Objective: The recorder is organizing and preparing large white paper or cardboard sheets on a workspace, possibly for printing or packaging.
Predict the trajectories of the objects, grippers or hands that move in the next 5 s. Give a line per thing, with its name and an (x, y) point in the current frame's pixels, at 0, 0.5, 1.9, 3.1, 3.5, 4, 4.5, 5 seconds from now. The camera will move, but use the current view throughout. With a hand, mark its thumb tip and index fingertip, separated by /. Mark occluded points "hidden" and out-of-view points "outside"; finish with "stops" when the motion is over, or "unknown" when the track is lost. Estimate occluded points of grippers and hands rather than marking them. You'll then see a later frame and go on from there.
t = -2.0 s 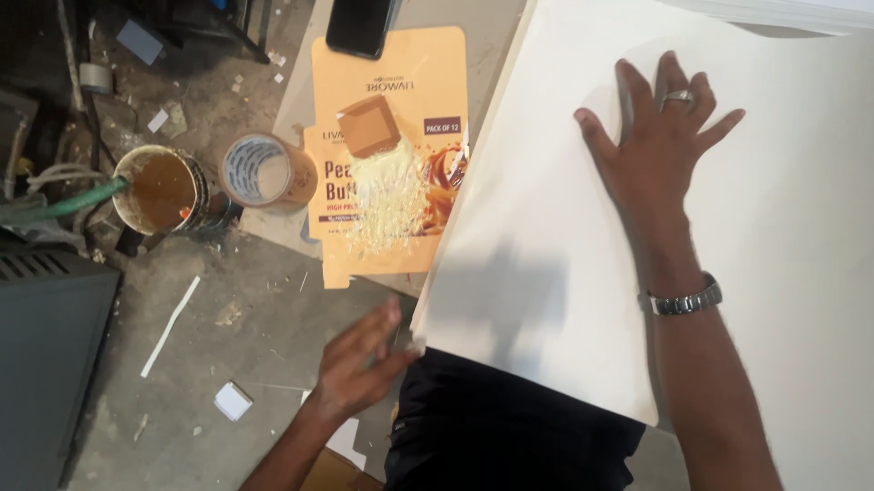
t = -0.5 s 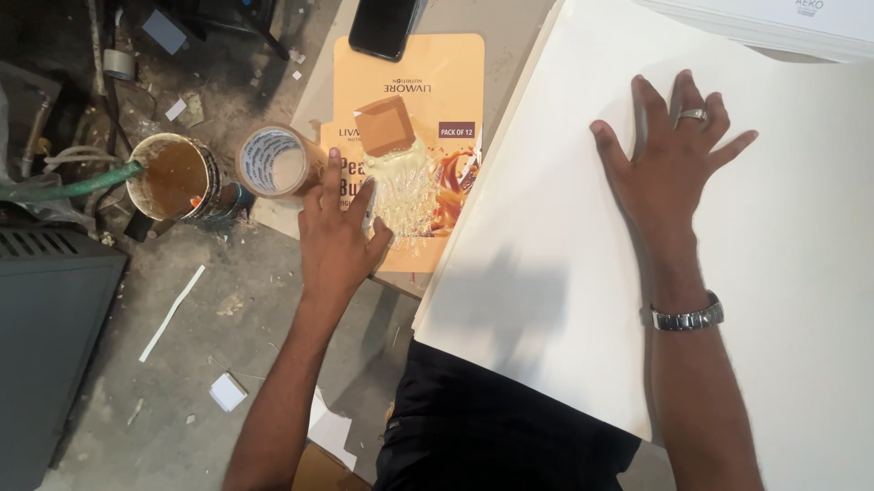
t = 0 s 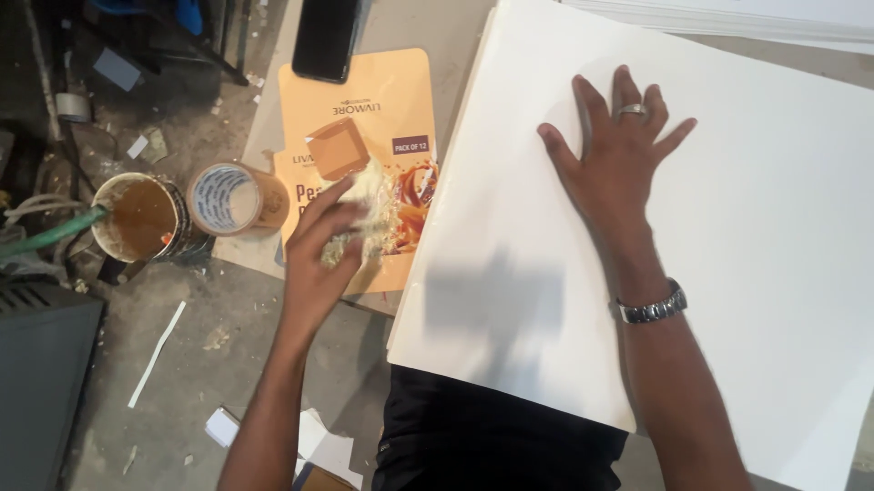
large white paper sheet: (669, 245) (669, 245) (669, 245) (669, 258) (661, 130) outside outside outside
left hand: (362, 242)/(367, 212) (467, 37)/(487, 10) (402, 335)/(410, 328) (482, 411)/(521, 364) (519, 421)/(551, 402) (516, 356)/(526, 319) (530, 361)/(520, 318) (529, 356)/(518, 311)
right hand: (541, 136)/(581, 86) (535, 142)/(569, 93) (546, 145)/(584, 97) (570, 300)/(573, 243) (581, 337)/(575, 271) (663, 2)/outside outside outside

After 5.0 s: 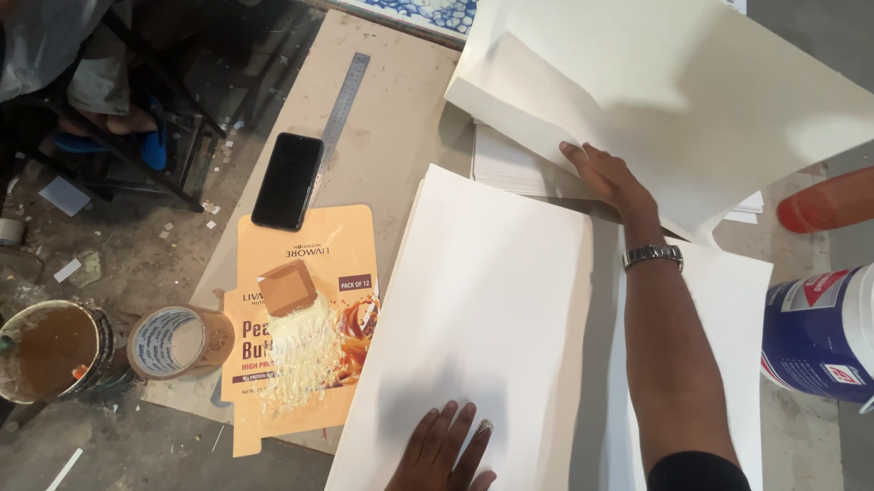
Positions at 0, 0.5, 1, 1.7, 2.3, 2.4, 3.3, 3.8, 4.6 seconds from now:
large white paper sheet: (655, 89) (509, 52) hidden hidden hidden hidden hidden hidden hidden
large white paper sheet: (557, 368) (557, 368) (576, 370) (575, 369) (575, 369) (575, 369) (594, 353) (585, 361) (585, 361)
left hand: (491, 472)/(481, 425) (492, 475)/(479, 425) (491, 473)/(472, 410) (322, 349)/(306, 316) (312, 372)/(312, 355) (312, 364)/(323, 340) (439, 195)/(430, 158) (431, 195)/(417, 151) (431, 196)/(433, 175)
right hand: (565, 148)/(583, 150) (527, 194)/(527, 180) (483, 291)/(497, 253) (481, 292)/(501, 252) (481, 292)/(502, 252) (483, 292)/(504, 252) (468, 289)/(490, 250) stops

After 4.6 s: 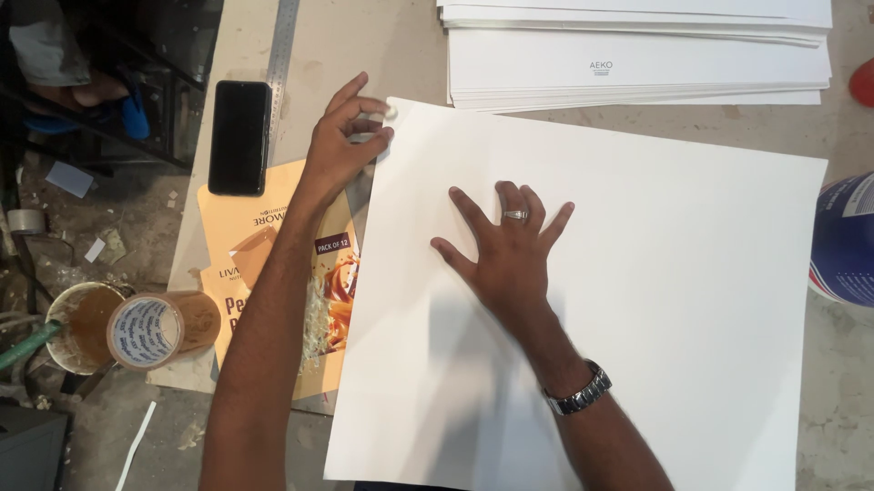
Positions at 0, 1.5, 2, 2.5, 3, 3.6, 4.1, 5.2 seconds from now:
large white paper sheet: (584, 311) (584, 326) (558, 353) (536, 376) (536, 376) (536, 376) (536, 376) (575, 332)
left hand: (389, 139)/(386, 112) (368, 171)/(380, 159) (345, 363)/(353, 356) outside outside (274, 453)/(278, 429) (291, 361)/(277, 326) (376, 134)/(391, 112)
right hand: (435, 245)/(456, 194) (435, 249)/(456, 198) (441, 257)/(463, 208) (448, 257)/(471, 211) (445, 259)/(469, 212) (453, 262)/(474, 214) (456, 264)/(480, 219) (438, 261)/(459, 215)

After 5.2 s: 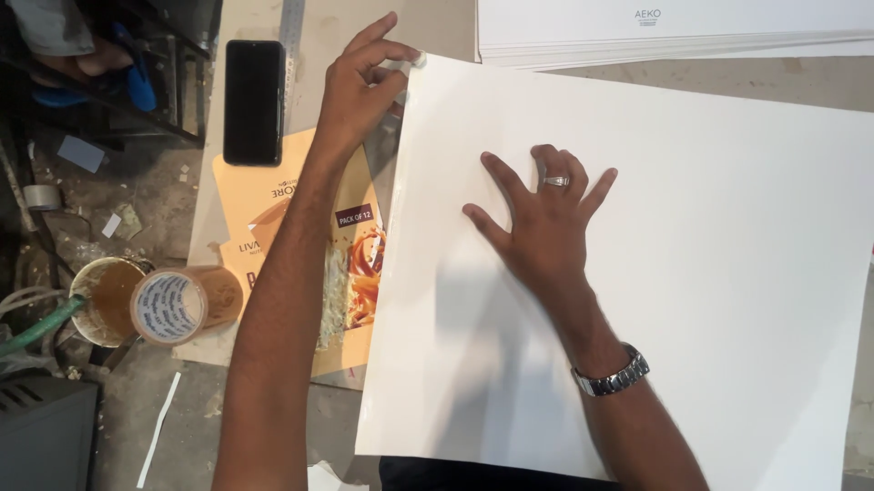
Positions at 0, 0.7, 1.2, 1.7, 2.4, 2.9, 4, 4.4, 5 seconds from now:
large white paper sheet: (615, 280) (621, 274) (623, 277) (615, 290) (615, 290) (619, 288) (612, 239) (595, 245) (594, 268)
left hand: (398, 81)/(414, 56) (392, 81)/(412, 61) (384, 217)/(402, 204) (360, 426)/(366, 426) outside/(337, 476) (426, 465)/(447, 413) (253, 285)/(223, 226) (328, 156)/(340, 121) (338, 106)/(358, 91)
right hand: (467, 211)/(489, 163) (469, 213)/(492, 162) (473, 209)/(495, 159) (477, 218)/(501, 168) (488, 215)/(509, 178) (487, 373)/(497, 302) (515, 413)/(508, 378) (521, 401)/(517, 322) (532, 422)/(511, 333)

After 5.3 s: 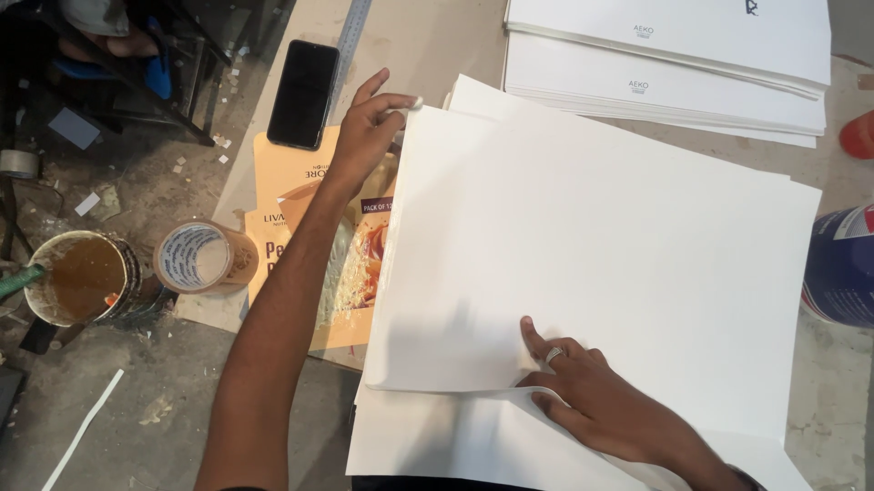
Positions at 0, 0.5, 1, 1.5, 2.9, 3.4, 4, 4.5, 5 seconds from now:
large white paper sheet: (587, 280) (601, 266) (731, 217) (672, 56) (616, 17) hidden hidden hidden hidden
large white paper sheet: (512, 443) (512, 443) (512, 443) (512, 443) (512, 443) (612, 288) (566, 307) stops
left hand: (399, 121)/(412, 100) (307, 183)/(286, 124) (489, 447)/(472, 383) (483, 464)/(468, 400) (463, 438)/(457, 412) (470, 432)/(460, 406) (449, 470)/(445, 392) (379, 443)/(382, 376) (346, 440)/(376, 367)
right hand: (542, 400)/(526, 348) (538, 399)/(527, 383) (650, 242)/(638, 245) (620, 81)/(645, 59) (581, 70)/(588, 73) (545, 160)/(552, 154) (681, 198)/(752, 179) (691, 186)/(745, 179) (651, 192)/(656, 166)

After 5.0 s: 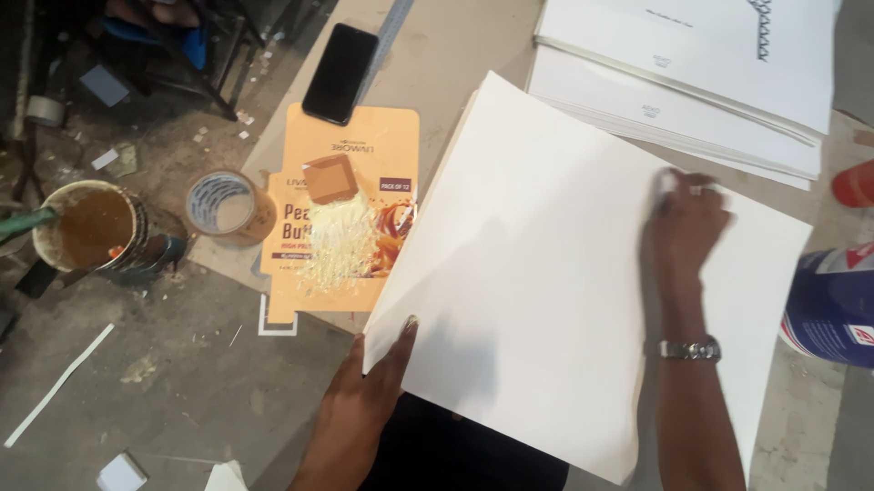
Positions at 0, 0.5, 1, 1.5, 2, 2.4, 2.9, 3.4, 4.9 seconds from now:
large white paper sheet: (584, 286) (606, 296) (604, 294) (604, 294) (604, 294) (604, 294) (604, 294) (604, 294) (626, 266)
left hand: (370, 392)/(408, 324) (391, 387)/(412, 320) (349, 332)/(350, 301) (372, 263)/(363, 227) (380, 254)/(374, 222) (338, 256)/(357, 243) (348, 303)/(345, 288) (326, 275)/(357, 253) (471, 113)/(480, 106)
right hand: (665, 200)/(672, 176) (530, 231)/(545, 199) (531, 229)/(538, 195) (511, 235)/(540, 198) (507, 237)/(538, 199) (513, 237)/(544, 202) (518, 233)/(546, 202) (512, 226)/(550, 191) (501, 222)/(538, 179)

